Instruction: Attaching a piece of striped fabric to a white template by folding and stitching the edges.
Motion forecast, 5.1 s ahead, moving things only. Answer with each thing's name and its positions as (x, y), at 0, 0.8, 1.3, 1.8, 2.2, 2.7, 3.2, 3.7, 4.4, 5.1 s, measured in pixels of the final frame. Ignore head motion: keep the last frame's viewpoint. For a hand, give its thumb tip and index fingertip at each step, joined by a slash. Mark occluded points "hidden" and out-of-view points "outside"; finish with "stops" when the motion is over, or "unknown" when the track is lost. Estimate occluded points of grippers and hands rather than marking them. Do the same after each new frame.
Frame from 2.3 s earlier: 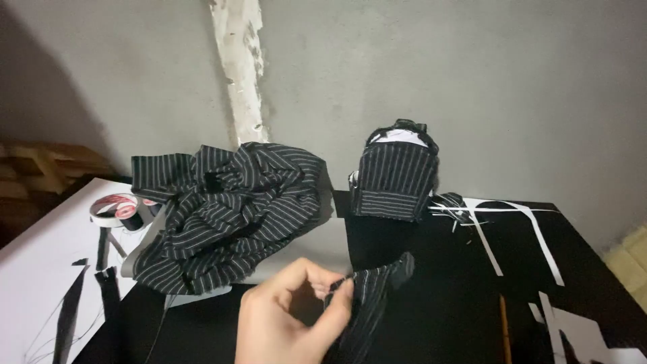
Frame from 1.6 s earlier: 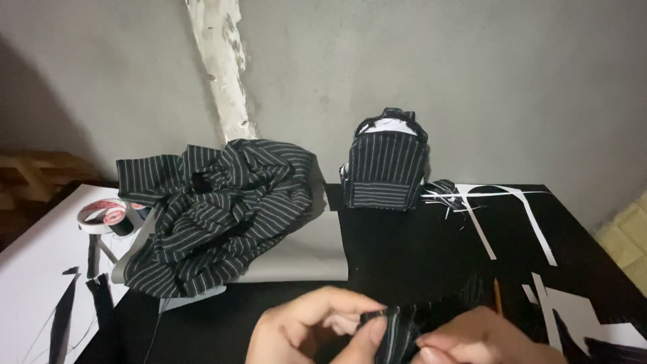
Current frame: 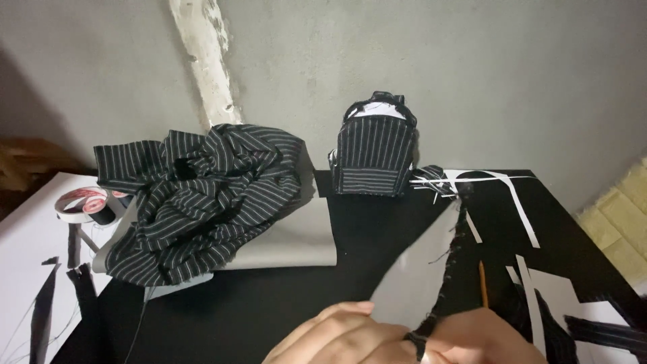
striped fabric piece stitched to white template: (420, 278) (399, 318) (353, 317) outside outside outside outside outside outside outside
sewing needle with thread: hidden hidden hidden hidden (350, 325) (348, 324) (348, 324) (354, 327) (341, 310) (374, 339)
left hand: (357, 339)/(389, 328) (353, 309)/(365, 299) (325, 273)/(324, 267) (347, 320)/(345, 316) (340, 321)/(341, 323) (338, 318)/(340, 319) (337, 323)/(338, 321) (341, 334)/(346, 329) (328, 321)/(335, 320) (355, 351)/(363, 351)
right hand: (468, 338)/(472, 340) outside/(442, 345) outside (444, 293)/(436, 299) (356, 337)/(350, 346) (353, 336)/(350, 346) (353, 336)/(349, 347) (359, 340)/(354, 348) (353, 342)/(344, 342) (385, 348)/(380, 341)

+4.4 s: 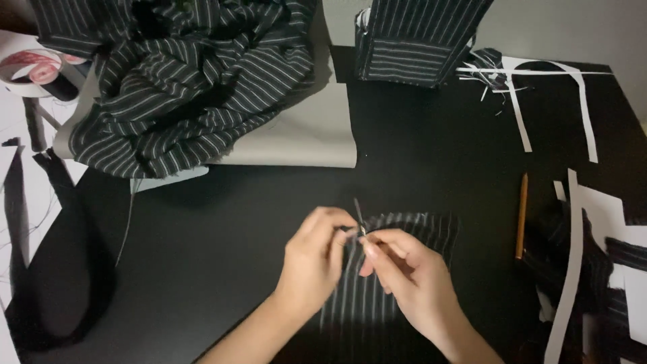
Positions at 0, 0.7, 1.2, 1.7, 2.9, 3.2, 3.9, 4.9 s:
striped fabric piece stitched to white template: (376, 293) (398, 320) (410, 329) (400, 326) (370, 302) (368, 302) (396, 245) (369, 322)
sewing needle with thread: (359, 214) (397, 248) (413, 254) hidden hidden hidden hidden hidden
left hand: (345, 227)/(353, 226) (376, 261)/(386, 261) (388, 276)/(399, 278) (392, 263)/(394, 262) (364, 230)/(368, 228) (362, 226)/(370, 223) (274, 223)/(312, 229) (294, 298)/(322, 298)
right hand: (371, 250)/(360, 247) (409, 259)/(402, 251) (419, 239)/(416, 243) (528, 199)/(531, 195) (408, 253)/(436, 250) (409, 255)/(435, 253) (471, 271)/(482, 271) (502, 287)/(497, 298)

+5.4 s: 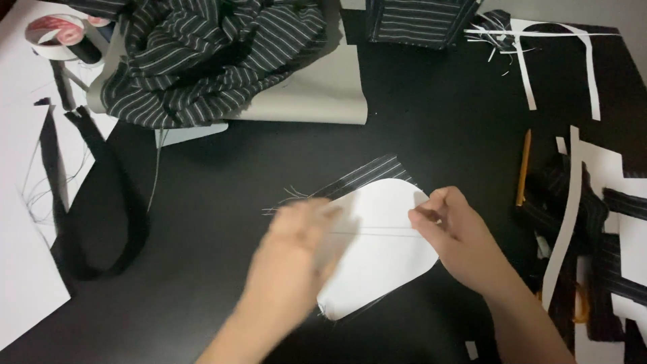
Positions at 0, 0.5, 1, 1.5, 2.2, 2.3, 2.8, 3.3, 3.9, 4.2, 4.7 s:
striped fabric piece stitched to white template: (369, 243) (371, 247) (372, 242) (368, 237) (366, 235) (365, 238) (362, 235) (363, 235) (362, 236) (357, 235) (356, 239)
left hand: (342, 246)/(338, 212) (385, 201)/(383, 191) (389, 198)/(380, 188) (382, 192)/(379, 167) (360, 303)/(370, 256) (358, 305)/(365, 258) (357, 303)/(364, 256) (359, 302)/(365, 254) (359, 304)/(364, 252) (358, 309)/(359, 252) (312, 291)/(321, 268)
right hand: (416, 212)/(434, 222) (424, 241)/(417, 235) (457, 256)/(452, 246) (452, 253)/(450, 245) (454, 248)/(451, 244) (454, 248)/(450, 243) (455, 249)/(454, 244) (458, 248)/(455, 245) (449, 248)/(448, 237) (454, 250)/(451, 252) (416, 278)/(414, 268)

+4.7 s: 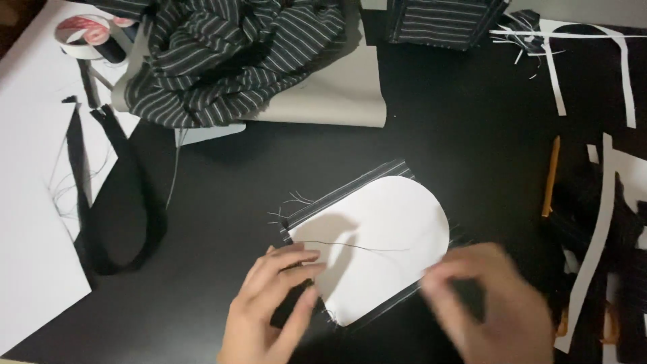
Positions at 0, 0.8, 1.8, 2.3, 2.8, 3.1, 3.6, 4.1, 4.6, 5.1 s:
striped fabric piece stitched to white template: (367, 245) (364, 246) (372, 236) (363, 241) (375, 246) (374, 247) (378, 249) (381, 245) (380, 243) (379, 250)
left hand: (320, 297)/(330, 273) (210, 246)/(202, 233) (385, 281)/(384, 229) (382, 277)/(378, 228) (291, 244)/(299, 226) (335, 299)/(344, 282) (329, 336)/(334, 322) (325, 316)/(323, 313) (326, 313)/(320, 313) (304, 218)/(294, 196)
right hand: (428, 289)/(427, 278) (437, 259)/(443, 219) (398, 199)/(392, 167) (413, 220)/(417, 181) (432, 254)/(448, 210) (439, 276)/(429, 261) (451, 296)/(444, 276) (455, 301)/(445, 279) (459, 291)/(453, 281) (375, 206)/(369, 181)

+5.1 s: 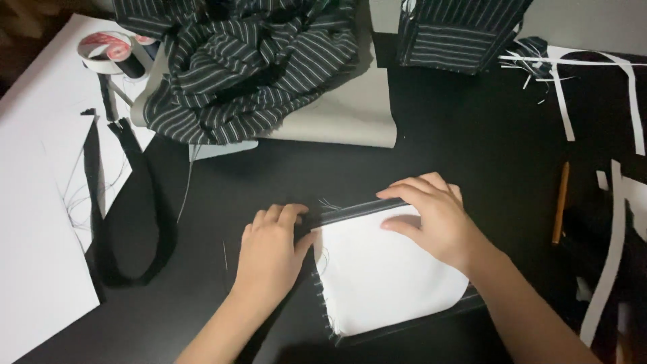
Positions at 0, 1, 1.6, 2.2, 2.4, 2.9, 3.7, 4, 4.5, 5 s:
striped fabric piece stitched to white template: (389, 271) (395, 272) (394, 270) (395, 271) (396, 272) (403, 273) stops
left hand: (315, 235)/(305, 213) (317, 246)/(312, 231) (315, 240)/(318, 235) (315, 243)/(319, 237) (313, 246)/(316, 226) (312, 249)/(323, 241) (319, 245)/(318, 245) (321, 240)/(318, 238) (319, 241)/(320, 234) (330, 251)/(336, 237)
right hand: (386, 226)/(380, 201) (392, 230)/(393, 216) (391, 231)/(389, 216) (391, 229)/(391, 215) (392, 227)/(395, 214) (424, 204)/(416, 213) (439, 202)/(447, 197) (437, 204)/(441, 194) (435, 199)/(438, 194) (450, 270)/(450, 257)

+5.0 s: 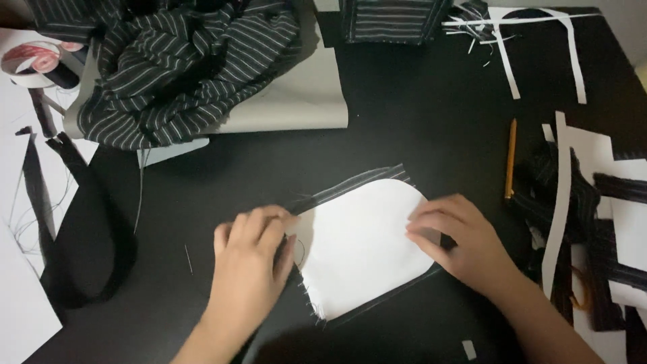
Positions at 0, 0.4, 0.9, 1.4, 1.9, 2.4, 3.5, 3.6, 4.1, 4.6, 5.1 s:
left hand: (289, 239)/(292, 224) (353, 278)/(353, 236) (345, 271)/(347, 227) (344, 270)/(347, 227) (344, 270)/(343, 228) (270, 228)/(271, 213) (272, 228)/(274, 220) (273, 227)/(276, 223) (275, 227)/(277, 224) (275, 231)/(280, 209) (273, 232)/(280, 213)
right hand: (410, 240)/(407, 227) (442, 242)/(442, 229) (435, 268)/(449, 244) (419, 240)/(422, 222) (331, 191)/(329, 192) (336, 194)/(333, 190) (329, 202)/(323, 189) (329, 202)/(325, 191) (330, 203)/(328, 197) (362, 177)/(358, 169) (378, 175)/(372, 159)

